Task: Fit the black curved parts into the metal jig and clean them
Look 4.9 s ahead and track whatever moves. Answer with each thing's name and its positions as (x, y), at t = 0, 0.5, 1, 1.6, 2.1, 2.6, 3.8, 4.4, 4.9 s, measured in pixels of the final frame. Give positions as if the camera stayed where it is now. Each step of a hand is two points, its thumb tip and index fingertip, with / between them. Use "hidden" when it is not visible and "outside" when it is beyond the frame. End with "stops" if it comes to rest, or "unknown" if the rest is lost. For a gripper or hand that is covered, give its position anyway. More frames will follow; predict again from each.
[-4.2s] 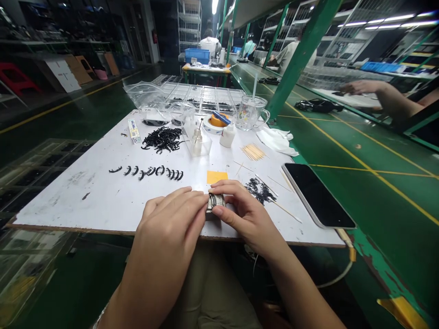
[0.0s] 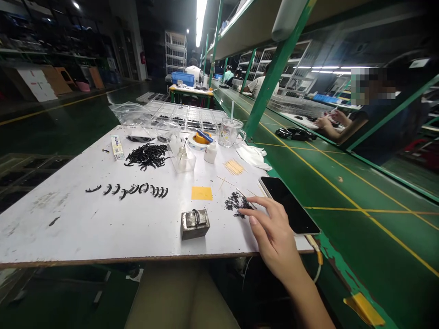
small black plastic part: hidden hidden hidden (240, 215) (241, 216) (238, 242) (190, 216) (195, 217) (196, 217)
right hand: (251, 218)/(239, 211) (241, 221)/(228, 215) (241, 226)/(229, 227) (248, 220)/(239, 219) (247, 221)/(240, 214) (247, 241)/(238, 239) (200, 229)/(202, 204) (198, 224)/(192, 209) (198, 224)/(192, 208)

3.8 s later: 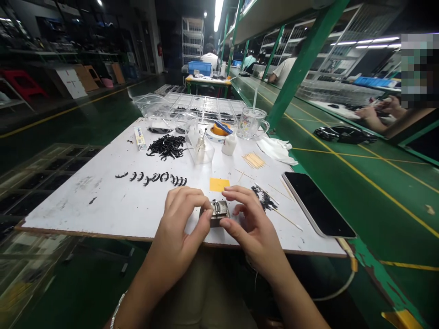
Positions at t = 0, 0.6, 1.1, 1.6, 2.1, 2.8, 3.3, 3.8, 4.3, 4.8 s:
left hand: (204, 211)/(212, 215) (208, 210)/(214, 215) (203, 227)/(216, 210) (204, 227)/(216, 213) (194, 215)/(197, 206) (202, 213)/(213, 202) (200, 220)/(212, 212) (203, 218)/(214, 212) (215, 226)/(212, 190) (212, 221)/(215, 195)
right hand: (220, 219)/(222, 196) (218, 214)/(212, 199) (218, 215)/(213, 199) (218, 215)/(213, 200) (217, 215)/(213, 200) (218, 216)/(213, 199) (219, 216)/(212, 200) (219, 215)/(213, 200) (228, 161)/(231, 149) (199, 130)/(205, 138)

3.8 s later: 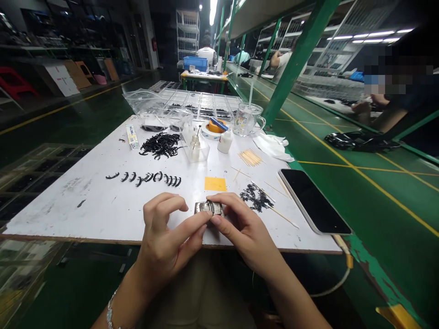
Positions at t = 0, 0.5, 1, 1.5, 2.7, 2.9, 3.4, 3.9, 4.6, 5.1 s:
thin metal needle applicator: (198, 134) (198, 134) (195, 135) (250, 191) (247, 204) (247, 204) (238, 146) (203, 124) (259, 201) (252, 206)
left hand: (196, 219)/(208, 213) (209, 227)/(206, 189) (206, 222)/(210, 195) stops
right hand: (213, 215)/(206, 200) (222, 159)/(226, 146) (193, 127)/(199, 135) (273, 178)/(259, 183) (263, 193)/(251, 199) (265, 194)/(253, 200) (251, 143)/(241, 144) (200, 115)/(205, 126) (280, 190)/(269, 194) (267, 200)/(256, 203)

